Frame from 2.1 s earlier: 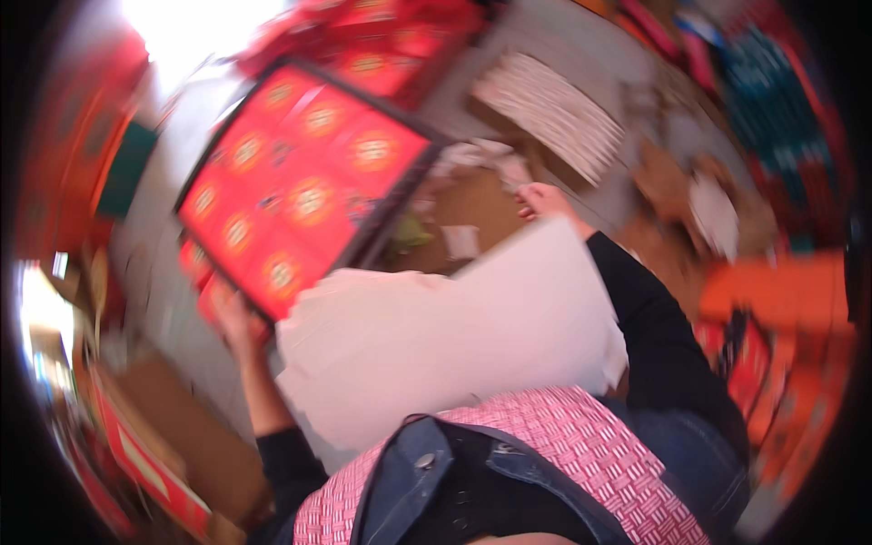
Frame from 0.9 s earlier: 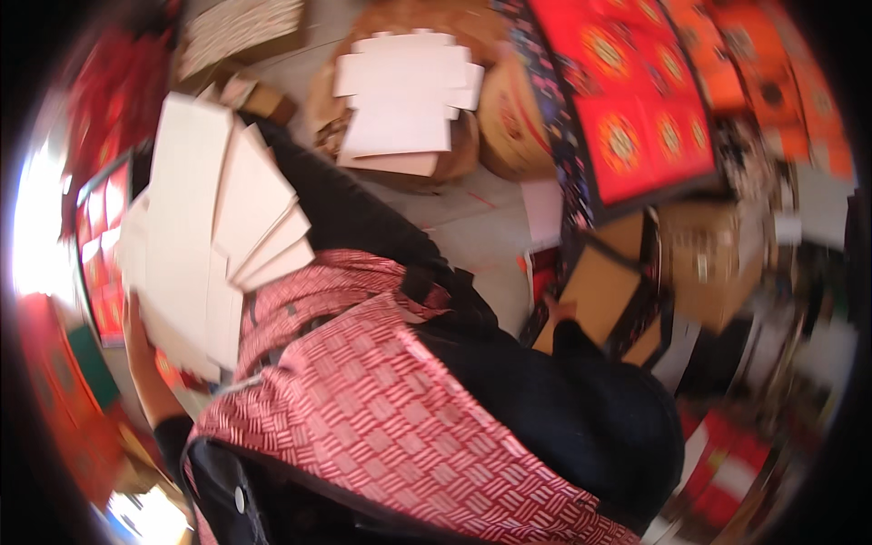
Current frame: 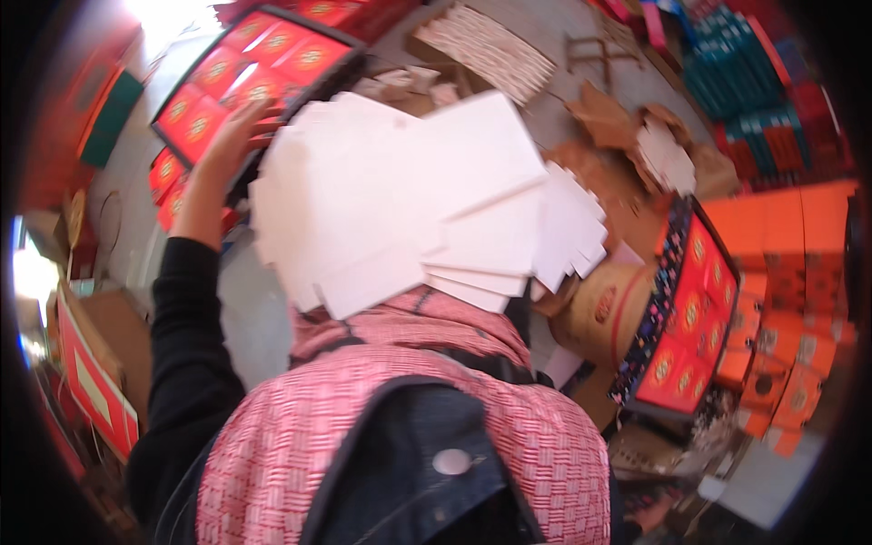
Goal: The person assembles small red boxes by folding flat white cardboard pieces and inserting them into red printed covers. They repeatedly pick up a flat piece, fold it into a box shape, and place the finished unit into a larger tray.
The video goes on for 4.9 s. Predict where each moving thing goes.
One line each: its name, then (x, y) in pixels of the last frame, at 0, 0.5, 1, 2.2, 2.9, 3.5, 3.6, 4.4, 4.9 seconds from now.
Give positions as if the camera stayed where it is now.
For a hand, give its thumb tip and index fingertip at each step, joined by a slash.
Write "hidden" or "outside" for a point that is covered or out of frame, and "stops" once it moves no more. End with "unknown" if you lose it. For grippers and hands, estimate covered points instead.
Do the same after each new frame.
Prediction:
black tray with plain brown bottom: (643, 375) hidden (218, 72) (236, 84) stops
red and white folding cardboard box: (388, 191) (388, 191) (388, 191) (324, 188) (336, 176) (340, 190) (339, 192) (325, 131) (388, 95)
left hand: (262, 99)/(275, 103) (232, 147)/(238, 141) (145, 153)/(159, 140) (208, 234)/(228, 212) (315, 239)/(262, 195) (271, 238)/(226, 194) (271, 239)/(228, 196) (243, 194)/(228, 170) (240, 189)/(216, 87)
right hand: (640, 405)/(655, 405) (787, 109)/(803, 80) (277, 101)/(263, 95) (335, 274)/(289, 209) (324, 271)/(290, 215) (422, 138)/(442, 100) (419, 142)/(437, 101) (454, 63)/(456, 50) (426, 61)/(418, 50)

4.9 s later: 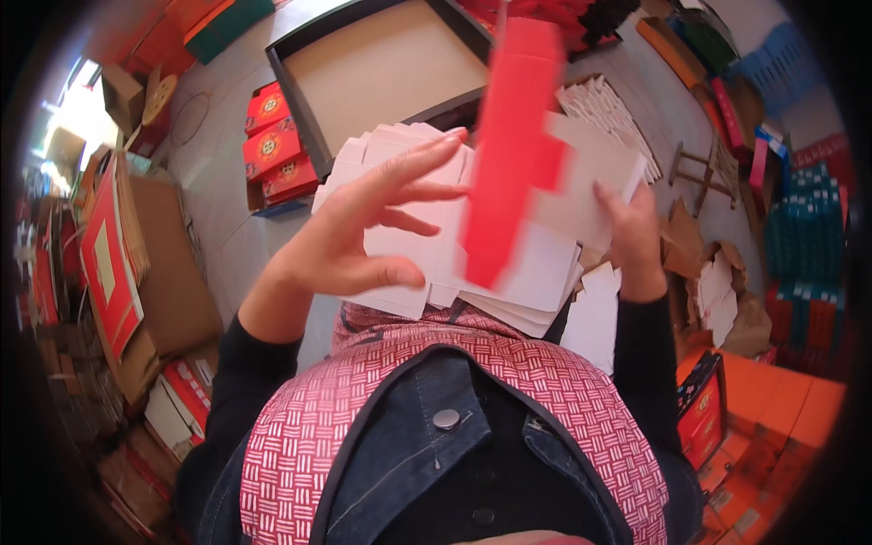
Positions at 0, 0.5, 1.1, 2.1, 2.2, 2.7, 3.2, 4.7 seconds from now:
red and white folding cardboard box: (531, 163) (488, 227) (464, 146) (497, 255) (497, 257) (477, 264) (478, 267) (468, 266)
left hand: (424, 257)/(433, 127) (464, 179)/(494, 12) (368, 86)/(362, 68) (483, 261)/(489, 181) (478, 259)/(488, 186) (475, 256)/(469, 205) (474, 258)/(471, 224) (464, 227)/(467, 228)
right hand: (598, 180)/(591, 159) (549, 122)/(537, 113) (590, 195)/(587, 179) (549, 236)/(524, 209) (547, 237)/(519, 206) (496, 225)/(486, 205) (514, 228)/(488, 205) (508, 246)/(485, 218)

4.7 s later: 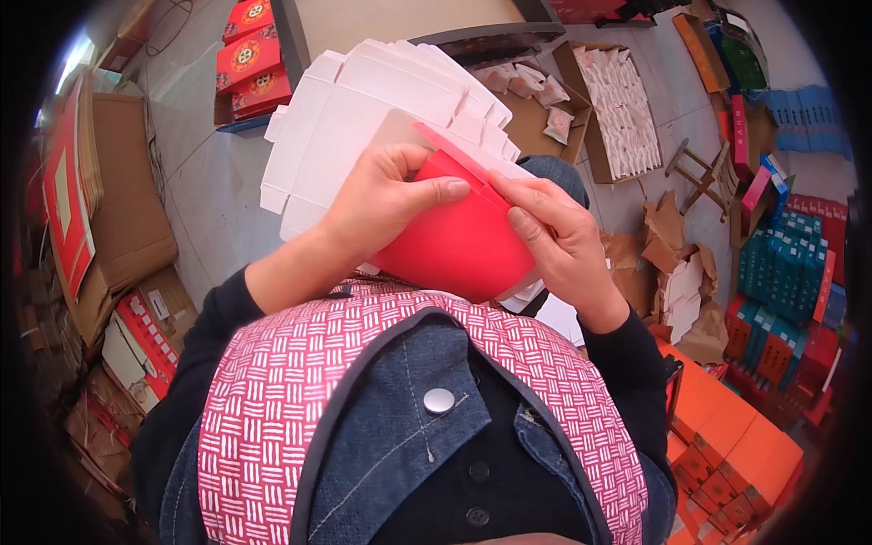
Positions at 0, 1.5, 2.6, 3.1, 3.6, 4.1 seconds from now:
left hand: (466, 185)/(467, 184) (428, 145)/(452, 122) (451, 168)/(461, 133) (439, 156)/(448, 145) (479, 189)/(480, 163) (494, 188)/(490, 175)
right hand: (512, 217)/(493, 178) (530, 189)/(521, 168) (502, 176)/(487, 150) (558, 185)/(547, 163) (529, 177)/(526, 164) (530, 196)/(532, 164)

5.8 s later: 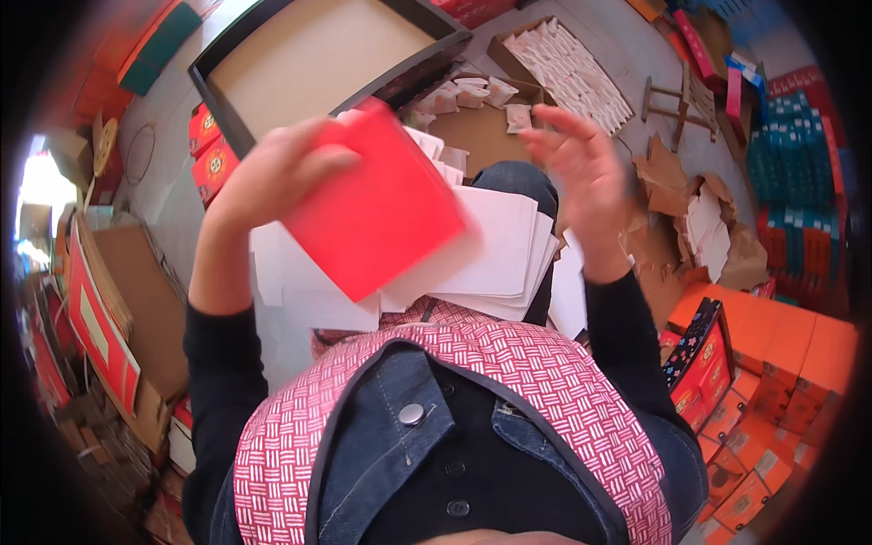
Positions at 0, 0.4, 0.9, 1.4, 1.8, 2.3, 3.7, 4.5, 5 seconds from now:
red and white folding cardboard box: (377, 204) (314, 189) (309, 211) (346, 156) (382, 175) (433, 280) (431, 274) (425, 275) (442, 275)
small white and orange packet: (454, 161) (454, 161) (447, 169) (490, 57) hidden hidden hidden hidden hidden
left hand: (352, 152)/(343, 149) (255, 188)/(280, 179) (247, 200)/(275, 191) (276, 170)/(315, 155) (301, 207)/(338, 179) (391, 248)/(396, 227) (420, 260)/(393, 219) (417, 247)/(400, 213) (414, 244)/(406, 223)
right hand: (571, 140)/(552, 111) (483, 169)/(490, 159) (446, 182)/(450, 171) (494, 57)/(501, 41) (428, 233)/(470, 149) (494, 255)/(482, 228) (443, 228)/(416, 208) (444, 232)/(417, 224) (497, 211)/(489, 198)

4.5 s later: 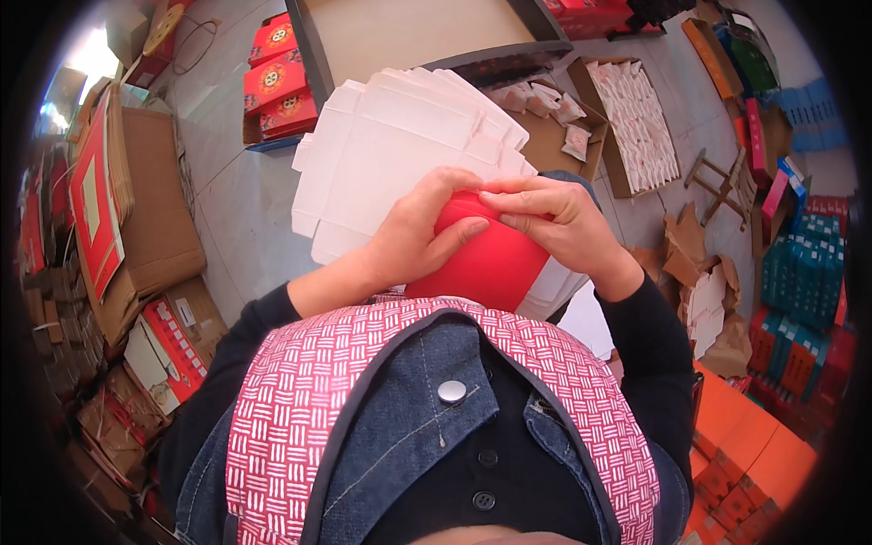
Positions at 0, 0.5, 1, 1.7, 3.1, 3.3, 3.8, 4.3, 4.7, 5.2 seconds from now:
red and white folding cardboard box: (477, 252) (488, 258) (490, 259) (493, 268) (478, 267) (484, 263) (490, 235) (488, 92) (465, 100) (465, 43)
left hand: (477, 223)/(474, 185) (475, 220)/(476, 197) (481, 220)/(474, 196) (485, 232)/(489, 214) (491, 250)/(519, 221) (475, 249)/(488, 203) (484, 173)/(487, 168) (440, 101)/(443, 81) (423, 89)/(432, 64) (392, 50)/(410, 46)
right hand: (507, 218)/(487, 202) (557, 217)/(552, 203) (567, 224)/(551, 206) (556, 258)/(550, 233) (545, 259)/(553, 249) (551, 263)/(559, 254) (549, 229)/(543, 209) (514, 131)/(502, 110) (553, 59)/(580, 21) (518, 55)/(529, 52)

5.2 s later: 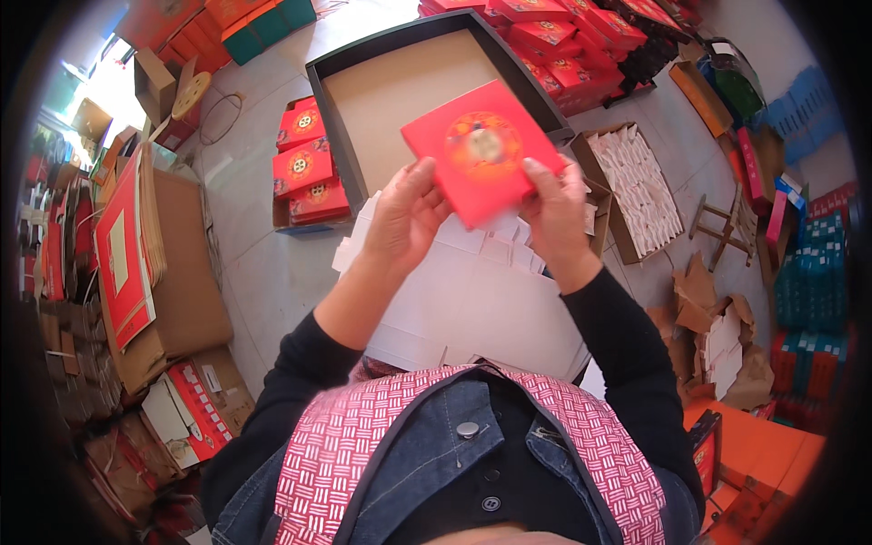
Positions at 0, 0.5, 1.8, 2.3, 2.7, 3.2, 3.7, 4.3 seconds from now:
red and white folding cardboard box: (482, 150) (389, 132) (391, 157) stops
flat white cardboard box blank: (463, 302) (463, 302) (450, 303) (454, 308) (453, 310) (454, 308) (452, 300) (506, 304)
left hand: (422, 163)/(435, 155) (380, 128)/(346, 105) (353, 245)/(351, 227) (357, 261)/(351, 237) (360, 265)/(348, 230) (365, 265)/(353, 237) (364, 272)/(364, 254) (322, 270)/(317, 236)
right hand: (529, 160)/(537, 152) (574, 208)/(576, 190) (552, 318)/(562, 281) (594, 341)/(605, 322) (598, 345)/(610, 326) (595, 347)/(607, 328) (593, 349)/(606, 329) (631, 348)/(645, 335)

